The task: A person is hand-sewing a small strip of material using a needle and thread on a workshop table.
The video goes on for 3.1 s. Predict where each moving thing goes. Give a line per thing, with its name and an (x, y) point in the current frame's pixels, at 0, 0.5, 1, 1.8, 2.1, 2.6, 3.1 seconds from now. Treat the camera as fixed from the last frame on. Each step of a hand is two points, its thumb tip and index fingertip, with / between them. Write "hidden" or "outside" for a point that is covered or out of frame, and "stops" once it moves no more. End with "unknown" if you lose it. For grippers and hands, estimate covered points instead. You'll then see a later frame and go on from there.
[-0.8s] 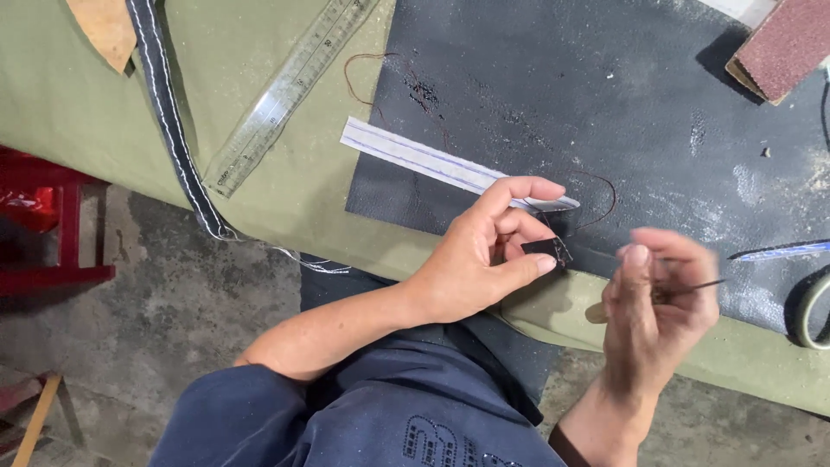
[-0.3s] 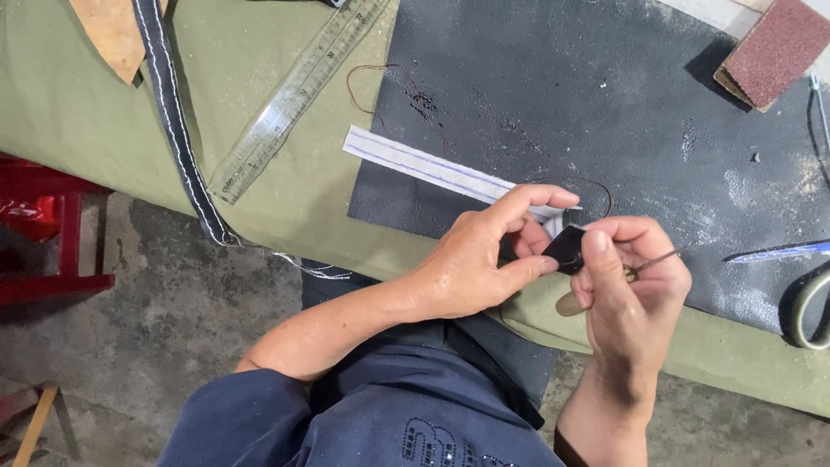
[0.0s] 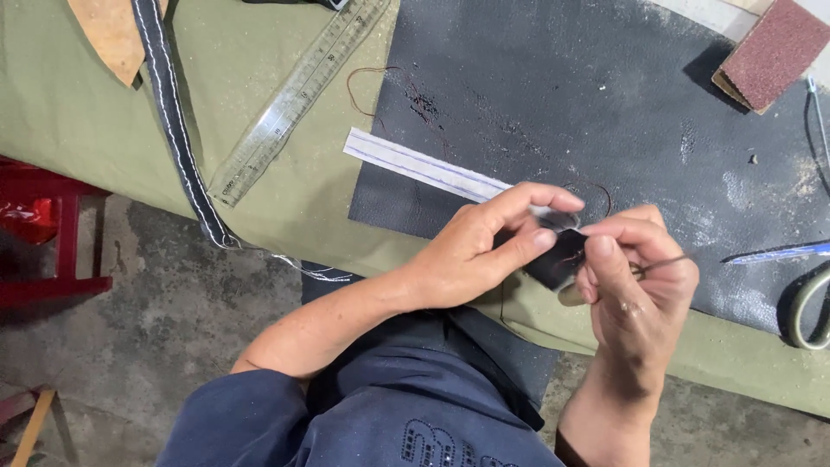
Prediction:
black leather strip with blue-lined white backing and attached thread: (555, 246) (614, 232) (564, 237) (526, 259) (523, 271) (533, 275) (518, 245)
wooden-handled sewing awl: (634, 272) (660, 290) (641, 303) (617, 332) (610, 357) (630, 353) (617, 324)
left hand: (553, 239)/(580, 207) (611, 219)/(619, 214) (550, 215)/(558, 217) (492, 244)/(530, 231) (510, 203)/(564, 223) (621, 225)/(688, 214) (486, 211)/(508, 218)
right hand: (599, 240)/(589, 236) (695, 234)/(691, 226) (599, 264)/(632, 253) (584, 297)/(595, 280) (581, 320)/(581, 318) (592, 315)/(597, 307) (583, 291)/(585, 290)

